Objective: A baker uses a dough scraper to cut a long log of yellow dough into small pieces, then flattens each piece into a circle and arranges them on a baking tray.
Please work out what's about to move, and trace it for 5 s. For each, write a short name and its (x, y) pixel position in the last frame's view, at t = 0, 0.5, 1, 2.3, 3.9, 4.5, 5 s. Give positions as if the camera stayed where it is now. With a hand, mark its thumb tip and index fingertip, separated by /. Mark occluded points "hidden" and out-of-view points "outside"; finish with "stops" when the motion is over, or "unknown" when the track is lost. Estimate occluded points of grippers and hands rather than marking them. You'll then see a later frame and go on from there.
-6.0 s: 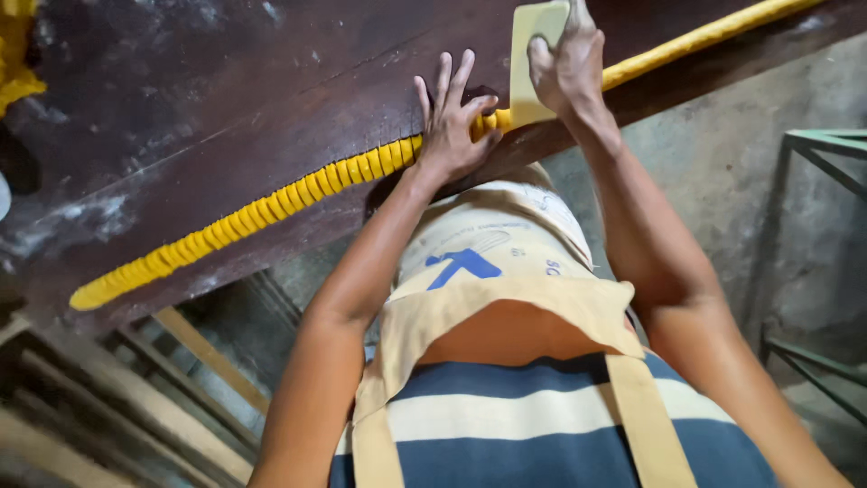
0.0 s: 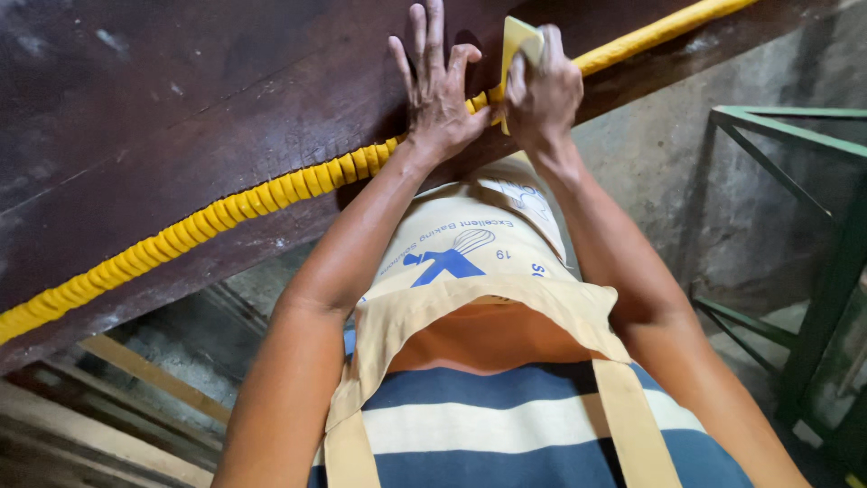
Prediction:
pale yellow dough scraper: (520, 65) (539, 72) (549, 47) (547, 51) (581, 2) (566, 8) (609, 32)
left hand: (503, 99)/(478, 62) (512, 102)/(488, 58) (527, 109)/(497, 60) (529, 98)/(519, 83) (570, 84)/(540, 68) (579, 75)/(549, 56) (567, 72)/(565, 49)
right hand: (528, 43)/(534, 41) (547, 50)/(550, 55) (575, 16)/(582, 18) (559, 11)/outside outside outside (619, 7)/(620, 11)

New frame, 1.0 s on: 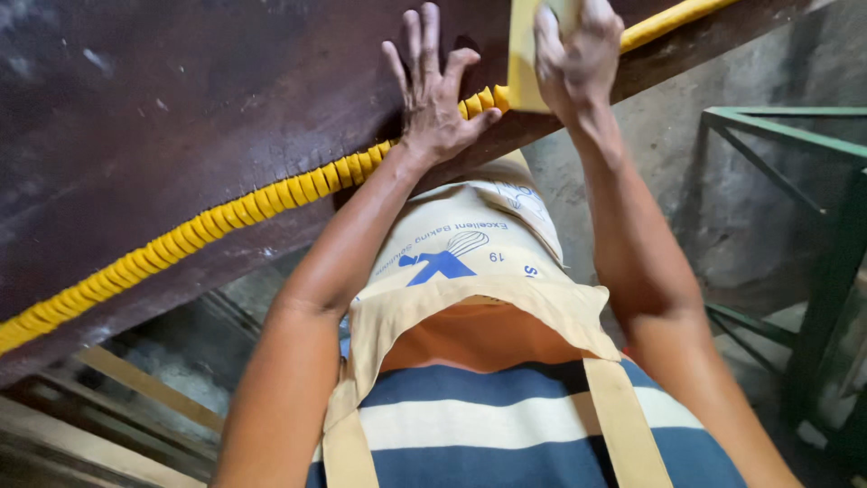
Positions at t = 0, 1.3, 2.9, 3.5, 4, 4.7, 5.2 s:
pale yellow dough scraper: (528, 52) (531, 55) (561, 7) (549, 12) (589, 34) (629, 24) (615, 20)
left hand: (511, 112)/(481, 65) (514, 102)/(503, 87) (551, 87)/(524, 72) (561, 78)/(533, 60) (552, 75)/(548, 53) (543, 93)/(538, 72) (570, 65)/(571, 50)
right hand: (552, 21)/(560, 23) (541, 16)/outside outside outside (597, 10)/(599, 14) outside outside

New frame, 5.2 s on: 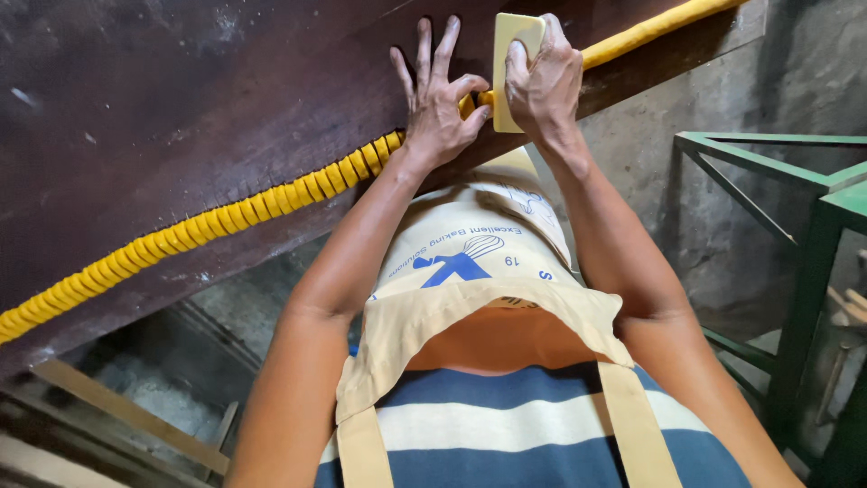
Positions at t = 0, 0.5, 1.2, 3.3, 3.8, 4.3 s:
pale yellow dough scraper: (515, 70) (516, 51) (517, 28) (583, 41) (588, 13) hidden
left hand: (489, 107)/(489, 94) (494, 111)/(487, 90) (504, 108)/(495, 89) (543, 87)/(538, 70) (550, 84)/(542, 67) (556, 83)/(552, 63)

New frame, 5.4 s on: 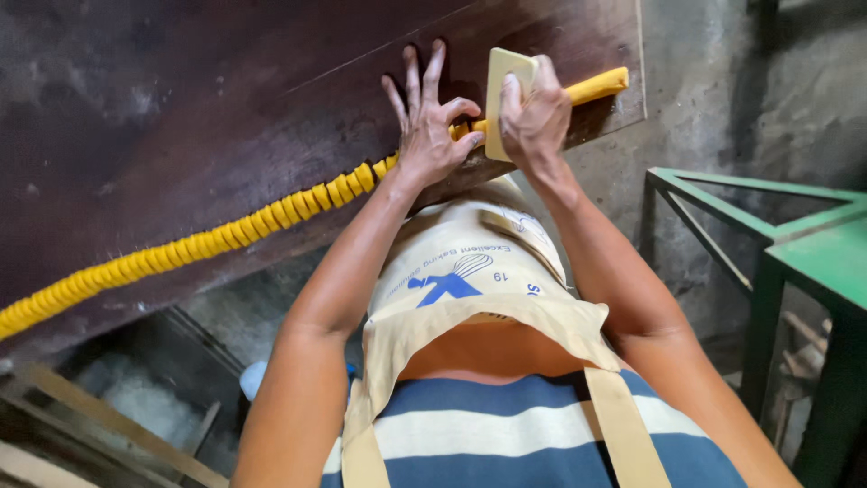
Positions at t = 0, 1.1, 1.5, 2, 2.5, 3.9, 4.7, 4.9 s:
pale yellow dough scraper: (508, 100) (514, 98) (530, 100) (547, 79) hidden (579, 78) (603, 72) (609, 70)
left hand: (482, 135)/(479, 118) (494, 131)/(489, 115) (507, 132)/(501, 117) (512, 133)/(503, 117) (517, 131)/(511, 114) (551, 112)/(545, 98) (562, 110)/(555, 95) (573, 106)/(564, 93)
right hand: (512, 72)/(519, 74) (528, 66)/(535, 67) (542, 72)/(542, 76) (572, 42)/(580, 63) unknown

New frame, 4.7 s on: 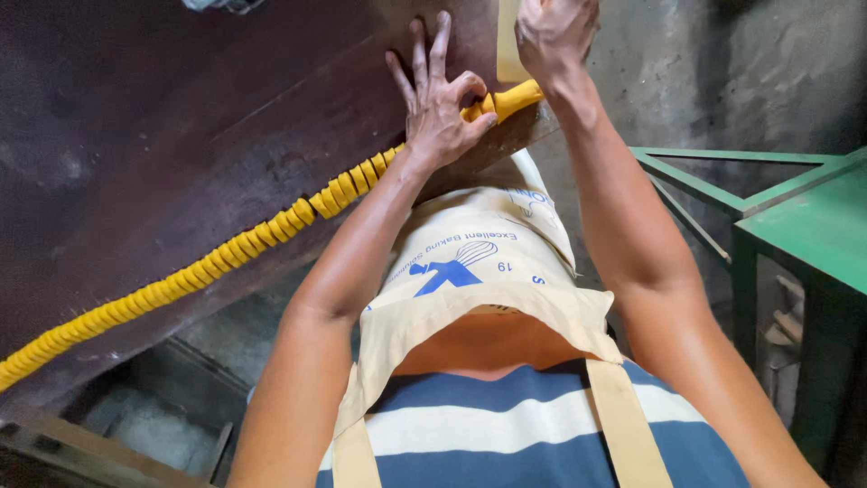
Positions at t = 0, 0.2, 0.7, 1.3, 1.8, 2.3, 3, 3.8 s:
pale yellow dough scraper: (511, 73) (520, 69) (541, 48) (576, 44) (561, 40) (545, 31) (526, 21) (160, 283)
small yellow dough piece: hidden hidden hidden hidden hidden (520, 90) (441, 113) (249, 365)
left hand: (493, 112)/(481, 99) (504, 107)/(490, 96) (513, 102)/(495, 88) (525, 94)/(506, 75) (519, 95)/(504, 74) (528, 110)/(523, 68) (422, 106)/(455, 106) (256, 363)/(246, 353)

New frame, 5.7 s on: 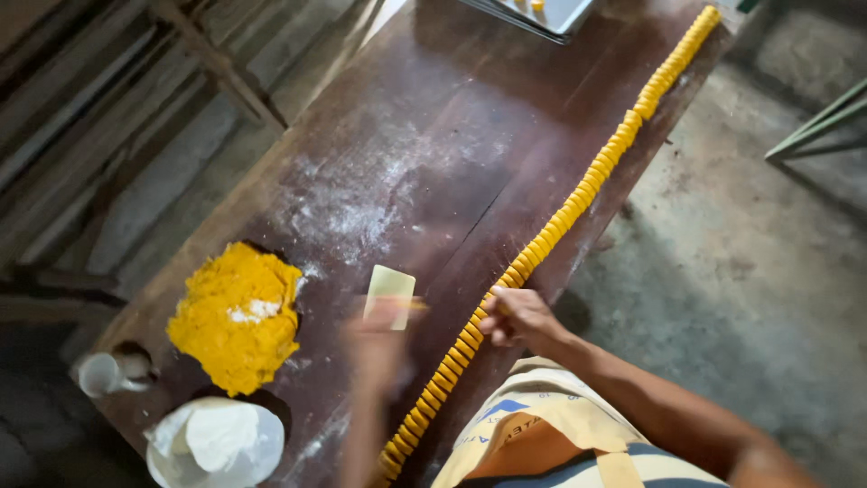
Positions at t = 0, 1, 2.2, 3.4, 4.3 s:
metal baking tray with dough balls: (539, 14) (539, 14) (539, 14) (764, 199) (664, 207)
left hand: (356, 320)/(362, 305) (676, 344)/(693, 343) (841, 270)/(810, 262) (669, 258)/(658, 266) (585, 300)/(583, 297)
right hand: (498, 285)/(492, 306) (693, 394)/(703, 360) outside (835, 268)/(832, 274) (753, 266)/(762, 259)

